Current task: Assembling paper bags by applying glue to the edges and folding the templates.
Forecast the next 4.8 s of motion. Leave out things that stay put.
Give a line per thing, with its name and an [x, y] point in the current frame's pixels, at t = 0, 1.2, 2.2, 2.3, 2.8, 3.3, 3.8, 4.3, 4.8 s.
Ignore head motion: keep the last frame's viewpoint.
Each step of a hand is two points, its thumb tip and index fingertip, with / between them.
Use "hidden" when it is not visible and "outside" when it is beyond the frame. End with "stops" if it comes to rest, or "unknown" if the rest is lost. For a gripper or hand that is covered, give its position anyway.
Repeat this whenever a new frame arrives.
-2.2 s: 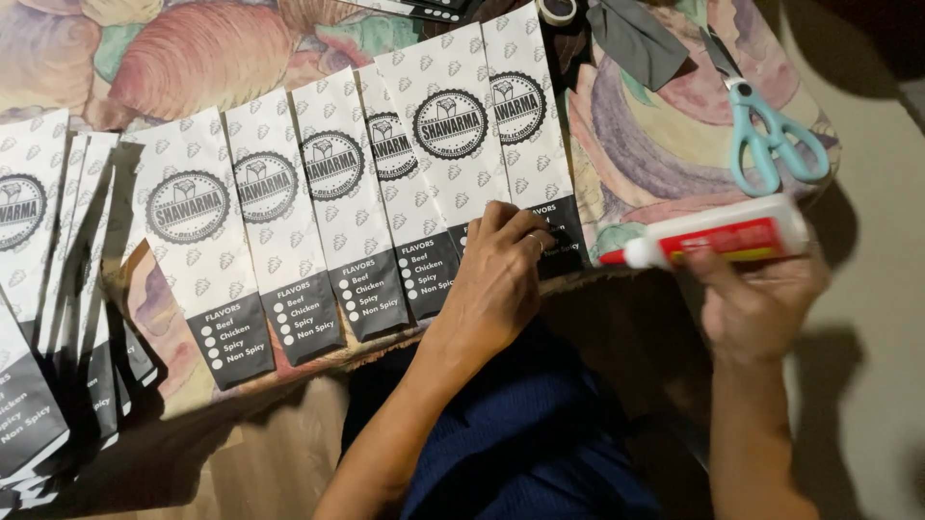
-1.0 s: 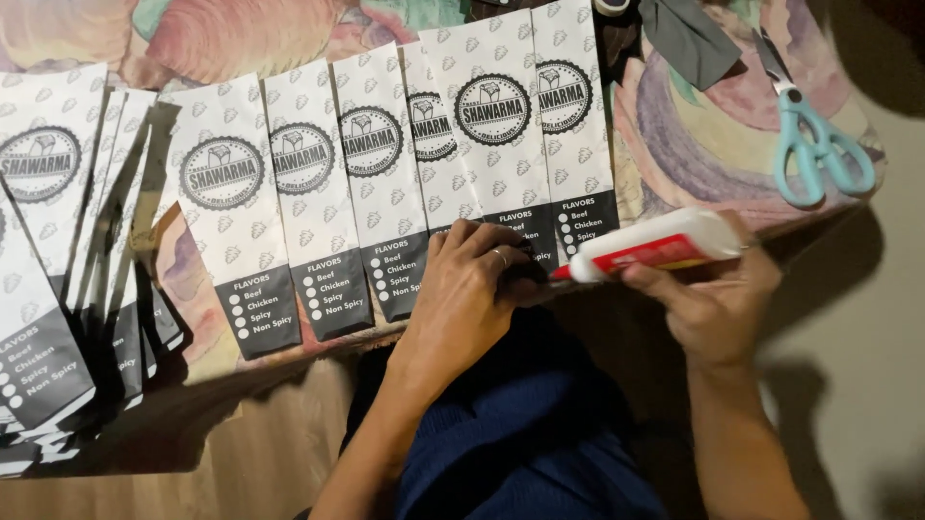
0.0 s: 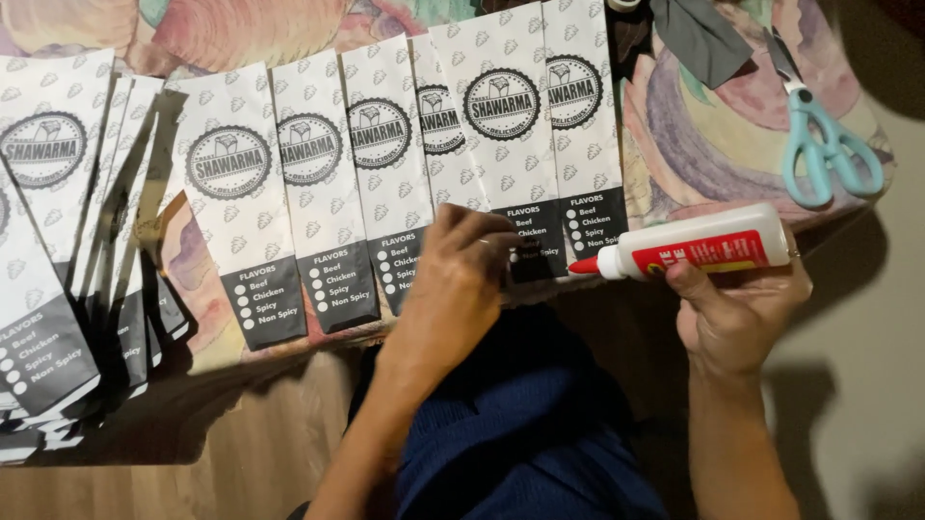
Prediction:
white glue bottle with red cap: [694, 246] [599, 255] [560, 252] [531, 256] [487, 267] [497, 266] [561, 250] [442, 267] [455, 257]
left hand: [501, 257]/[520, 235] [463, 283]/[463, 273] [405, 303]/[403, 289] [405, 315]/[402, 289] [407, 321]/[403, 288] [386, 295]/[402, 287] [364, 296]/[395, 283] [329, 327]/[330, 306] [344, 321]/[332, 296]
right hand: [669, 263]/[703, 221] [574, 272]/[626, 236] [547, 277]/[619, 238] [512, 282]/[564, 242] [469, 296]/[508, 250] [477, 293]/[522, 254] [545, 272]/[606, 224] [424, 295]/[466, 252] [439, 283]/[484, 233]

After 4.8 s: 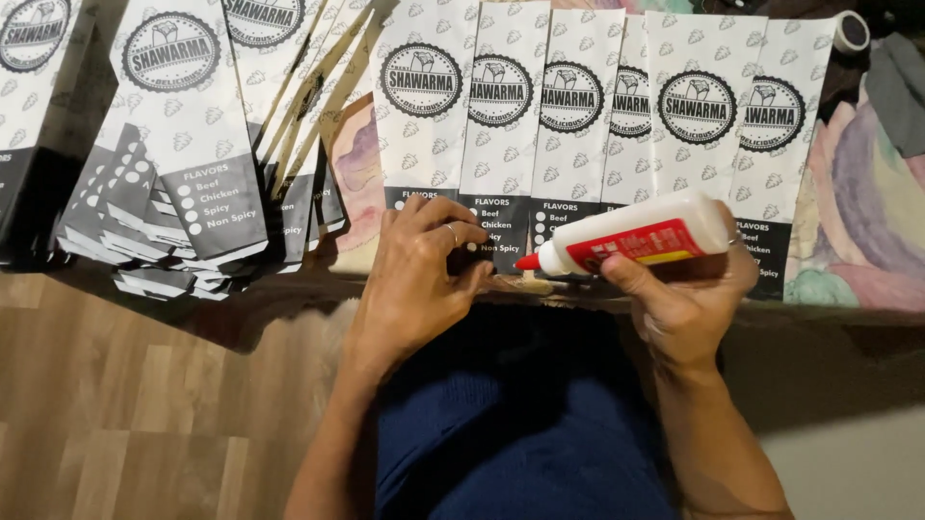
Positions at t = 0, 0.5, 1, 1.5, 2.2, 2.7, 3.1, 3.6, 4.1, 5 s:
white glue bottle with red cap: [633, 237] [559, 240] [612, 245] [619, 248] [518, 230] [523, 224] [514, 234] [549, 231] [907, 240] outside
left hand: [487, 266]/[484, 240] [488, 285]/[483, 241] [483, 266]/[482, 242] [450, 248]/[482, 241] [409, 266]/[412, 233] [409, 272]/[412, 235] [406, 258]/[411, 232] [369, 260]/[411, 232] [454, 224]/[479, 212] [763, 288]/[758, 273]
right hand: [610, 257]/[671, 223] [532, 264]/[579, 231] [583, 266]/[636, 240] [592, 265]/[650, 230] [491, 254]/[539, 223] [491, 246]/[537, 212] [485, 253]/[530, 225] [528, 245]/[574, 218] outside [784, 293]/[794, 283]

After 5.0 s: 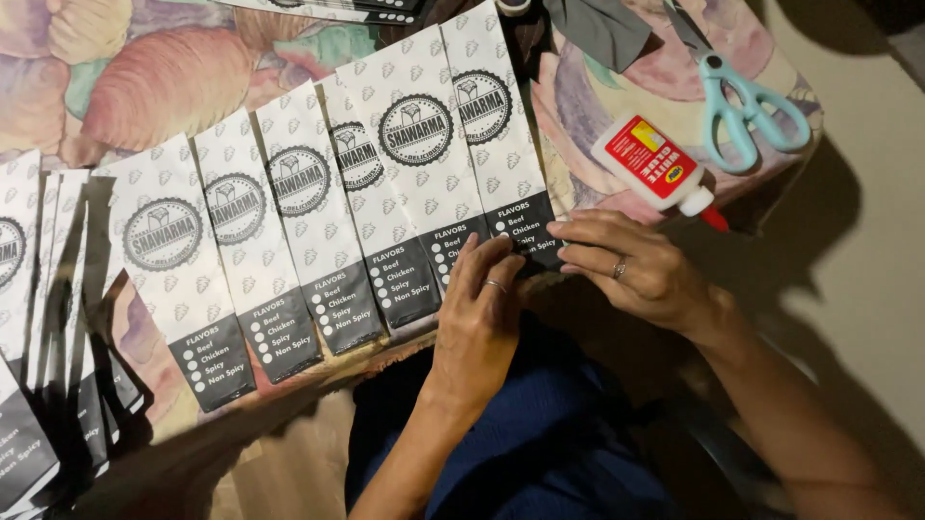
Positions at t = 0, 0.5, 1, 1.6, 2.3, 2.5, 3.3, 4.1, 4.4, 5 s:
left hand: [529, 271]/[518, 261] [528, 268]/[520, 275] [522, 273]/[511, 264] [522, 272]/[510, 250] [487, 301]/[493, 279] [458, 309]/[453, 282] [472, 289]/[460, 298] [485, 279]/[453, 276] [463, 289]/[450, 279] [473, 277]/[452, 266]
right hand: [554, 264]/[552, 254] [556, 252]/[561, 250] [540, 238]/[562, 223] [552, 236]/[563, 223] [559, 238]/[530, 226] [516, 268]/[501, 249] [492, 278]/[498, 280] [486, 265]/[479, 257] stops

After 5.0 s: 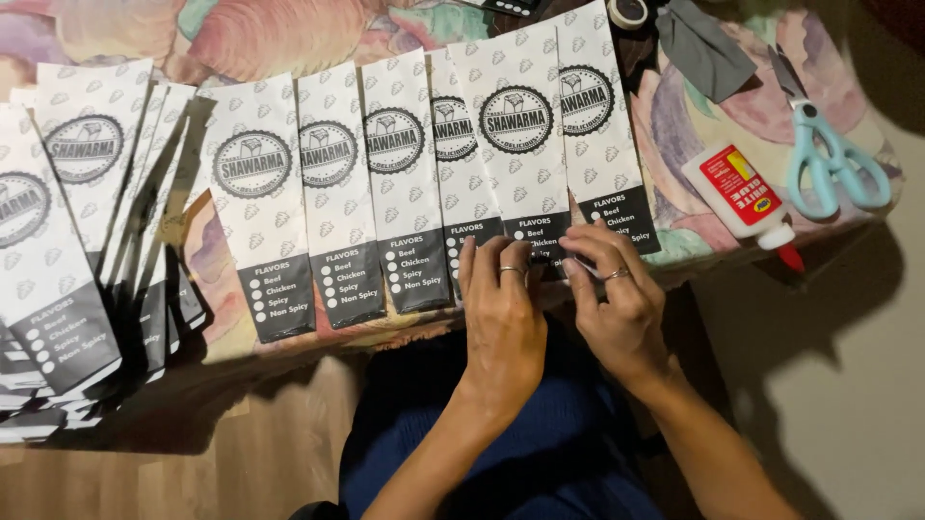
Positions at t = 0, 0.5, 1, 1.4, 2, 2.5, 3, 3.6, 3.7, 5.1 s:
shawarma paper bag: [523, 155] [543, 144] stops
left hand: [545, 265]/[529, 250] [475, 296]/[477, 280] [481, 299]/[471, 290] [482, 289]/[465, 296] [472, 291]/[461, 283] [469, 276]/[466, 268] [460, 289]/[476, 268] [412, 307]/[398, 289] [412, 307]/[400, 293] [421, 288]/[383, 275]
right hand: [563, 253]/[563, 242] [590, 239]/[571, 227] [502, 296]/[498, 284] [505, 281]/[514, 287] [503, 275]/[513, 274] [503, 274]/[506, 264] [517, 269]/[491, 265] [433, 310]/[425, 292] [435, 308]/[429, 292] [442, 290]/[440, 285]

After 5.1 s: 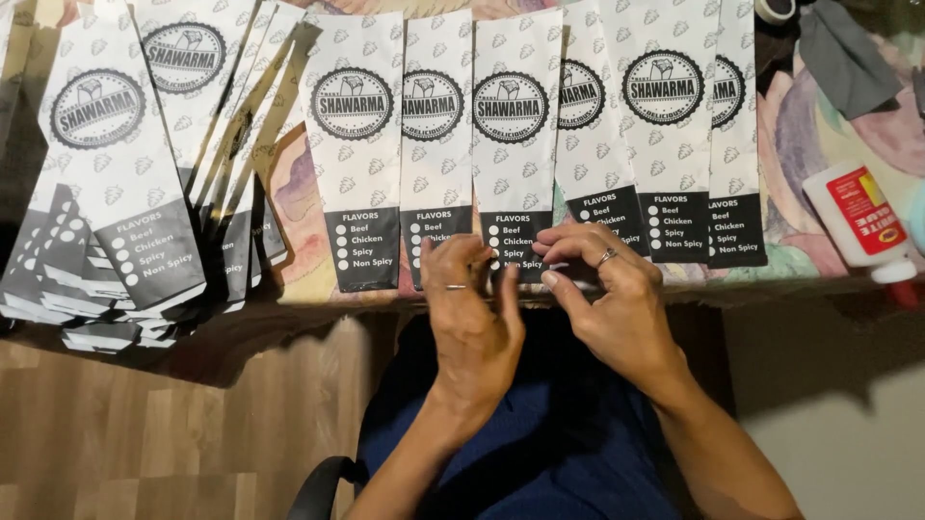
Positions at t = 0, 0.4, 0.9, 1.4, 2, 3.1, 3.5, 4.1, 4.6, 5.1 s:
shawarma paper bag: [512, 150] [516, 145] [526, 142] [546, 136] stops
shawarma paper bag: [435, 150] [435, 150] [435, 150] [433, 149] [443, 155] [447, 157] [447, 157] [451, 152] [457, 145] [457, 148]
left hand: [513, 262]/[482, 242] [495, 260]/[484, 242] [454, 283]/[450, 271] [434, 289]/[423, 268] [433, 295]/[427, 280] [435, 283]/[420, 273] [455, 270]/[417, 255] [426, 268]/[418, 256] [348, 295]/[328, 261] [349, 299]/[337, 276]
right hand: [539, 267]/[543, 262] [523, 264]/[538, 249] [557, 258]/[542, 249] [461, 288]/[454, 266] [462, 293]/[461, 279] [454, 273]/[462, 249] [472, 281]/[463, 255] [475, 272]/[469, 252] [495, 259]/[474, 236] [381, 299]/[372, 284]

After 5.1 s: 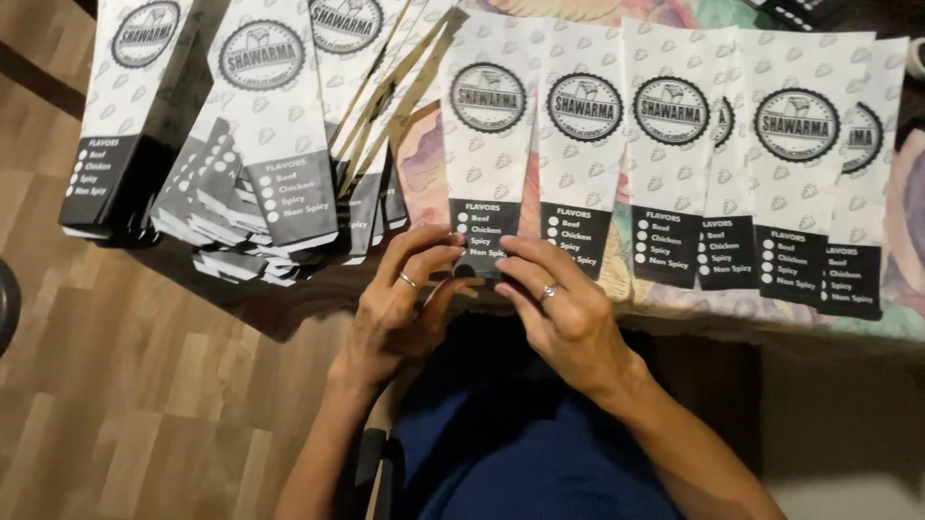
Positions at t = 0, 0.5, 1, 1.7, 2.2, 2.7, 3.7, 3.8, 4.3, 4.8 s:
left hand: [464, 275]/[462, 251] [459, 267]/[455, 270] [461, 266]/[456, 255] [456, 254]/[432, 233] [449, 252]/[443, 235] [455, 250]/[433, 229] [596, 369]/[590, 368] [629, 383]/[626, 380] [685, 386]/[699, 387] [539, 289]/[527, 291]
right hand: [496, 281]/[495, 264] [498, 269]/[500, 271] [489, 263]/[497, 244] [502, 268]/[498, 249] [503, 266]/[500, 247] [496, 256]/[498, 246] [649, 378]/[657, 360] [674, 379]/[686, 359] [762, 381]/[777, 367] [669, 294]/[671, 286]

